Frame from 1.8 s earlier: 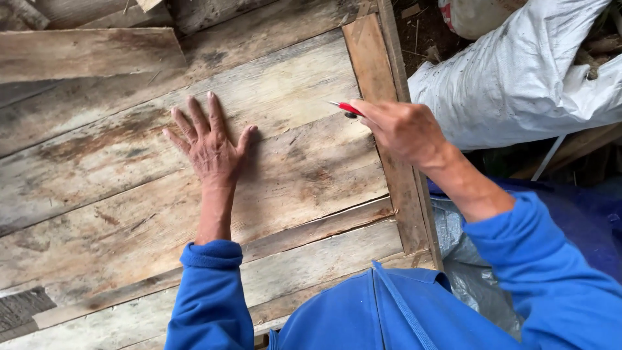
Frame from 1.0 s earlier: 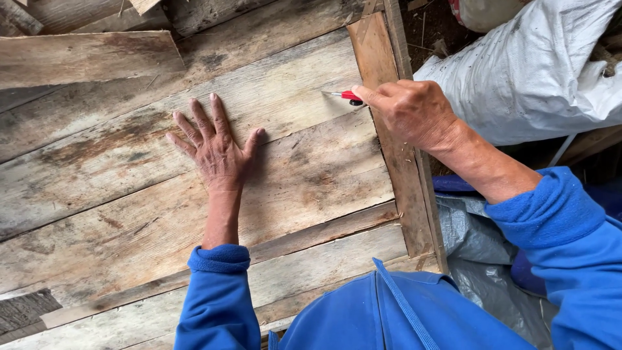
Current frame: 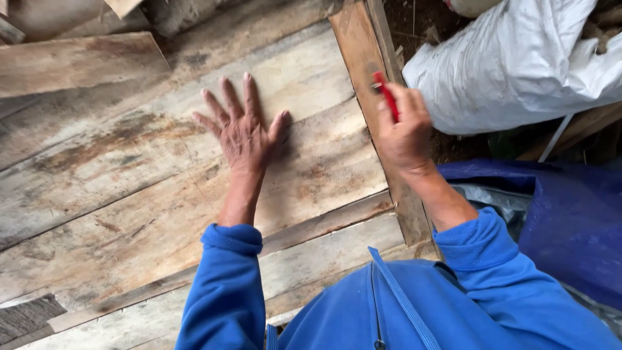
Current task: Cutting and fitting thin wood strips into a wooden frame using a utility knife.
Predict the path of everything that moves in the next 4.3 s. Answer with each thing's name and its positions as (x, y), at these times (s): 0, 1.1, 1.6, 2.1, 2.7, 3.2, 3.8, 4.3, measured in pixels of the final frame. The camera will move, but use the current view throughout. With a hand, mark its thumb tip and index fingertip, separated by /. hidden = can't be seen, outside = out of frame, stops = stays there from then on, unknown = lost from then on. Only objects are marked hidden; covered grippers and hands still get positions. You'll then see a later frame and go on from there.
red utility knife: (384, 93) (383, 172) (367, 142) (370, 142) (378, 183) (384, 174) (416, 186) (403, 184)
left hand: (288, 112)/(248, 75) (331, 135)/(312, 110) (330, 134)/(320, 111) (333, 133)/(320, 113) (337, 133)/(327, 113) (344, 167)/(319, 122) (379, 186)/(358, 142) (371, 169)/(359, 139)
right hand: (383, 104)/(386, 87) (388, 184)/(391, 166) (396, 141)/(374, 136) (396, 140)/(379, 136) (377, 191)/(386, 184) (382, 186)/(388, 179) (409, 196)/(415, 190) (406, 204)/(413, 180)

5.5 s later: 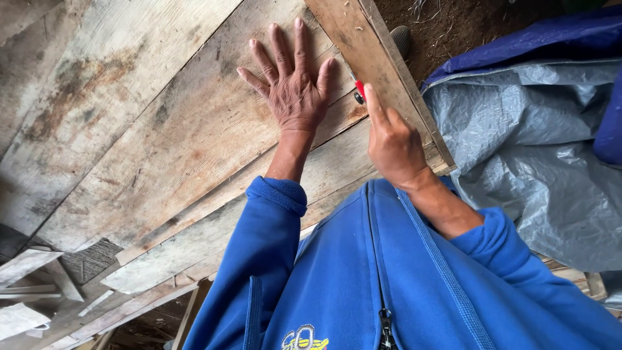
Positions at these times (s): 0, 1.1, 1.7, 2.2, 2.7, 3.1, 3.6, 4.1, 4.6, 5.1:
red utility knife: (360, 90) (351, 77) (367, 98) (353, 72) (349, 75) (353, 82) (360, 96) (356, 77) (349, 74) (359, 94)
right hand: (376, 116)/(371, 87) (371, 104)/(357, 73) (386, 124)/(376, 93) (374, 100)/(361, 64) (371, 105)/(357, 68) (374, 112)/(360, 77) (377, 127)/(367, 93) (373, 102)/(363, 70) (368, 101)/(354, 64) (379, 123)/(366, 89)

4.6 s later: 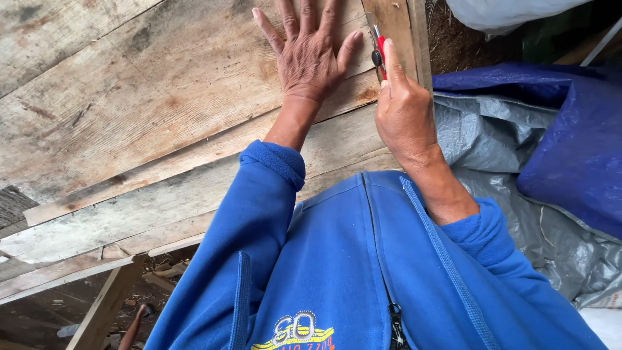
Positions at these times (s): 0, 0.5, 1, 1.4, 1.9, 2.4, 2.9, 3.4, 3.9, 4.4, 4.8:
red utility knife: (380, 50) (383, 74) (406, 80) (385, 54) (381, 52) (380, 63) (383, 84) (407, 58) (473, 49) (408, 64) (394, 60)
left hand: (361, 34)/outside (364, 35)/outside (363, 35)/outside (360, 36)/outside (360, 34)/outside (360, 32)/outside (359, 32)/outside (357, 33)/outside (381, 65)/(358, 6) (377, 66)/(354, 14) (377, 66)/(356, 14)
right hand: (390, 84)/(390, 40) (394, 109)/(393, 70) (408, 108)/(418, 75) (394, 88)/(397, 45) (390, 85)/(391, 41) (388, 95)/(392, 57) (392, 117)/(392, 79) (407, 87)/(426, 47) (450, 65)/(478, 36) (408, 81)/(425, 50) (401, 87)/(405, 49)

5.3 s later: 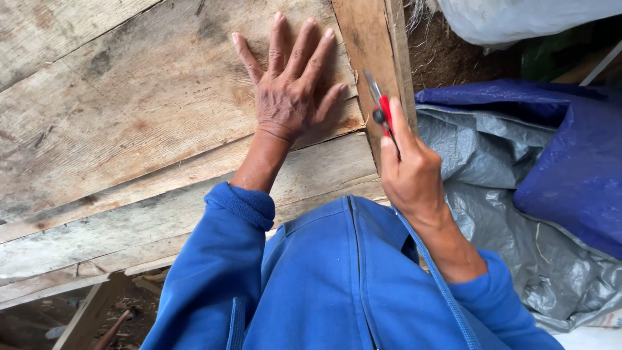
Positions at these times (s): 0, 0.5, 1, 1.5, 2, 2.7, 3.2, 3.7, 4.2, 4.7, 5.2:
red utility knife: (384, 112) (359, 87) (361, 89) (360, 101) (363, 114) (377, 119) (394, 132) (393, 119) (378, 88) (380, 78) (378, 79)
left hand: (346, 82)/(331, 33) (339, 73)/(334, 48) (339, 75)/(333, 47) (345, 82)/(334, 50) (347, 80)/(336, 47) (351, 85)/(336, 45) (357, 100)/(336, 47) (353, 103)/(335, 40) (335, 111)/(300, 52) (337, 111)/(294, 48) (336, 109)/(292, 45)
right hand: (389, 139)/(396, 102) (372, 117)/(368, 75) (372, 119)/(371, 79) (367, 135)/(369, 97) (368, 145)/(372, 113) (383, 149)/(385, 115) (399, 156)/(407, 122) (384, 142)/(403, 118) (366, 110)/(382, 88) (367, 102)/(376, 89) (366, 101)/(375, 91)

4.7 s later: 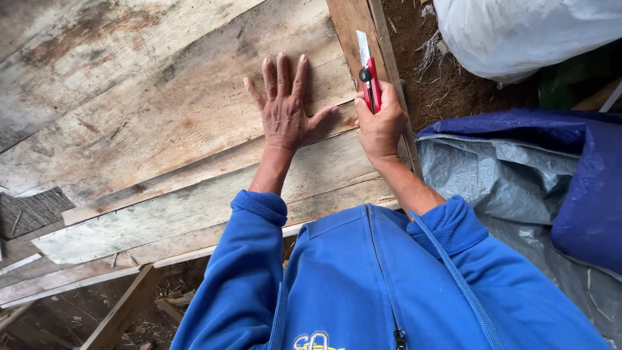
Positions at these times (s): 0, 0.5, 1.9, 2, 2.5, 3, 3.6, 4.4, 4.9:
red utility knife: (369, 78) (367, 78) (369, 74) (369, 74) (378, 71) (380, 80) (391, 122) (346, 78) (342, 78)
left hand: (338, 110)/(303, 59) (337, 108)/(302, 58) (272, 13)/(250, 1) (267, 13)/(252, 4) (254, 13)/(254, 11) (262, 13)/(249, 6) (265, 15)/outside (266, 5)/(255, 1) (258, 2)/(258, 2)
right hand: (360, 99)/(367, 87) (359, 97)/(365, 88) (361, 94)/(371, 81) (361, 94)/(371, 80) (369, 87)/(379, 78) (367, 94)/(382, 79) (411, 135)/(397, 114) (345, 86)/(357, 86) (340, 86)/(354, 85)

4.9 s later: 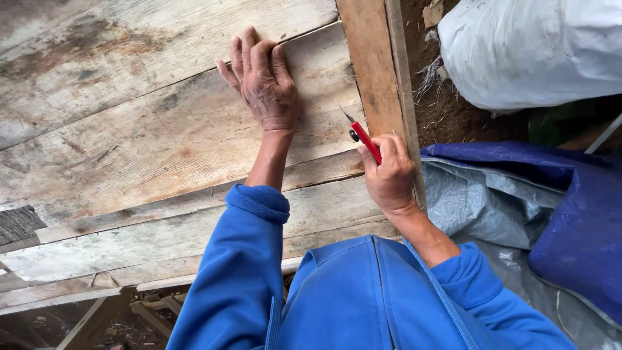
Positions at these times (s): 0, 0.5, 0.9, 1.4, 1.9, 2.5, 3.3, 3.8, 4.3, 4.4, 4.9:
red utility knife: (362, 136) (368, 138) (395, 137) (392, 152) (387, 157) (380, 186) (404, 186) (392, 173) (394, 205) stops
left hand: (279, 49)/(278, 47) (288, 75)/(278, 98) (316, 154)/(295, 121) (313, 159)/(301, 129) (315, 161)/(302, 129) (320, 168)/(303, 128) (329, 181)/(302, 129) (330, 184)/(302, 131) stops
right hand: (360, 145)/(373, 143) (361, 148)/(378, 153) (384, 155)/(390, 158) (386, 169)/(388, 173) (380, 172)/(389, 177) (408, 197)/(389, 184) (414, 198)/(408, 179) (396, 190)/(397, 171) (400, 223)/(403, 206) stops

